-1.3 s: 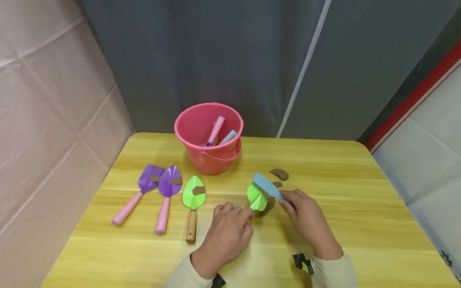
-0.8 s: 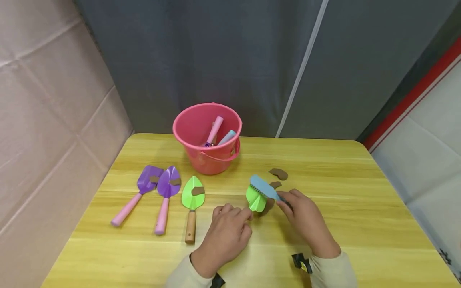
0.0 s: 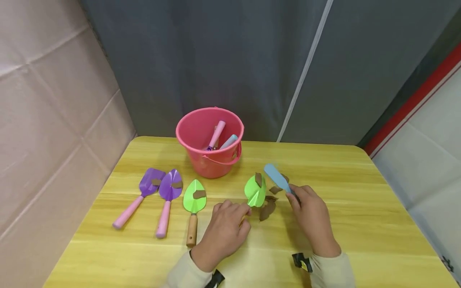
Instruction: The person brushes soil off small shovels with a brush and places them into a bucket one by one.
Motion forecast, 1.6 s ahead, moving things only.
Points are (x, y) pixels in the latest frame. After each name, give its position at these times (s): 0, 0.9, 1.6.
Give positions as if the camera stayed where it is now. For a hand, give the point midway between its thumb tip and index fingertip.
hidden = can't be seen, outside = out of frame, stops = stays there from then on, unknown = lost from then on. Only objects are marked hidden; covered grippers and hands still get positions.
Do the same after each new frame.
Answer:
blue brush: (280, 181) (286, 181) (291, 183)
green shovel with yellow handle: (253, 198) (252, 197) (242, 182)
left hand: (248, 219) (246, 221) (231, 189)
right hand: (288, 193) (291, 193) (299, 194)

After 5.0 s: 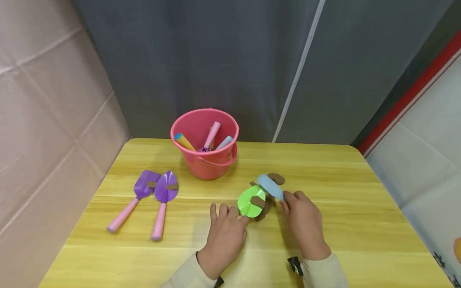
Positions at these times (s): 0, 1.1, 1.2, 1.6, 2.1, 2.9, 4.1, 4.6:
blue brush: (273, 189) (273, 187) (268, 195) (277, 184) (275, 187) (263, 203) (271, 187) (263, 200)
green shovel with wooden handle: (249, 206) (251, 208) (246, 208) (250, 209) (249, 210) (247, 213) (249, 212) (251, 220)
left hand: (243, 227) (245, 228) (242, 228) (244, 231) (242, 232) (242, 232) (243, 235) (245, 240)

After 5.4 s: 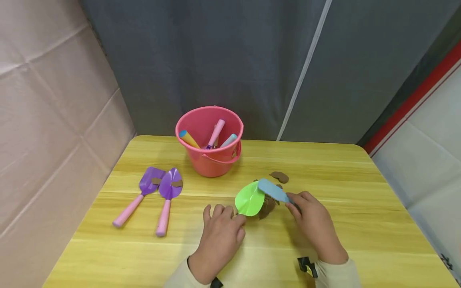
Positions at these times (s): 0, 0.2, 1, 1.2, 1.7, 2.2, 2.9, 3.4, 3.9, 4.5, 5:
blue brush: (276, 193) (280, 188) (284, 184) (284, 185) (262, 194) (260, 198) (264, 195) (263, 195) (261, 196) (267, 192) (269, 191)
left hand: (242, 228) (241, 227) (244, 225) (244, 228) (250, 231) stops
right hand: (287, 203) (289, 201) (295, 196) (294, 196) (274, 204) (276, 205) (276, 206) (276, 205) (278, 204) (280, 204) (282, 203)

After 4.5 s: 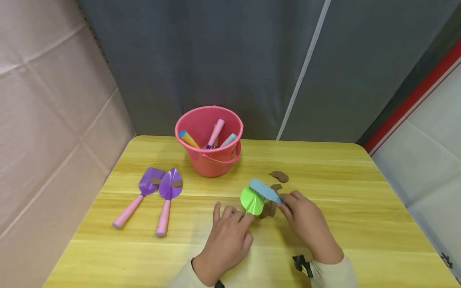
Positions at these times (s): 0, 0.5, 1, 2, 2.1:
blue brush: (267, 192) (269, 190) (270, 192) (282, 187) hidden
right hand: (280, 204) (282, 203) (281, 203) (290, 201) unknown

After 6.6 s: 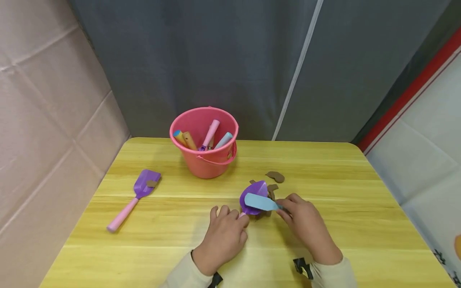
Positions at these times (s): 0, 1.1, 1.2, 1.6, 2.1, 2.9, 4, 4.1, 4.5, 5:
blue brush: (264, 203) (264, 202) (263, 198) (264, 199) (269, 194) (265, 204) (258, 201) (272, 188) (257, 203) (281, 184)
right hand: (278, 207) (277, 208) (276, 206) (277, 206) (281, 204) (280, 208) (274, 206) (281, 201) (273, 207) (291, 197)

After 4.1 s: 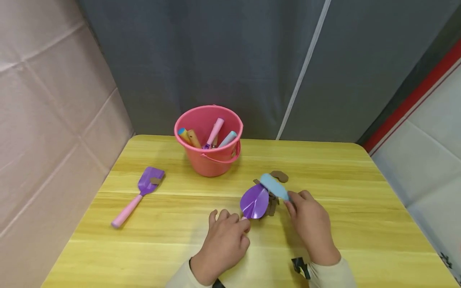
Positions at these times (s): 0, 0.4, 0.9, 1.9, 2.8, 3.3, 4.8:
blue brush: (276, 187) (260, 202) (285, 184) (265, 194) (261, 200) (264, 195) (268, 190)
left hand: (244, 237) (245, 238) (246, 230) (249, 238) (248, 237) (247, 233) (248, 228)
right hand: (285, 201) (276, 207) (295, 197) (279, 205) (276, 206) (279, 204) (281, 201)

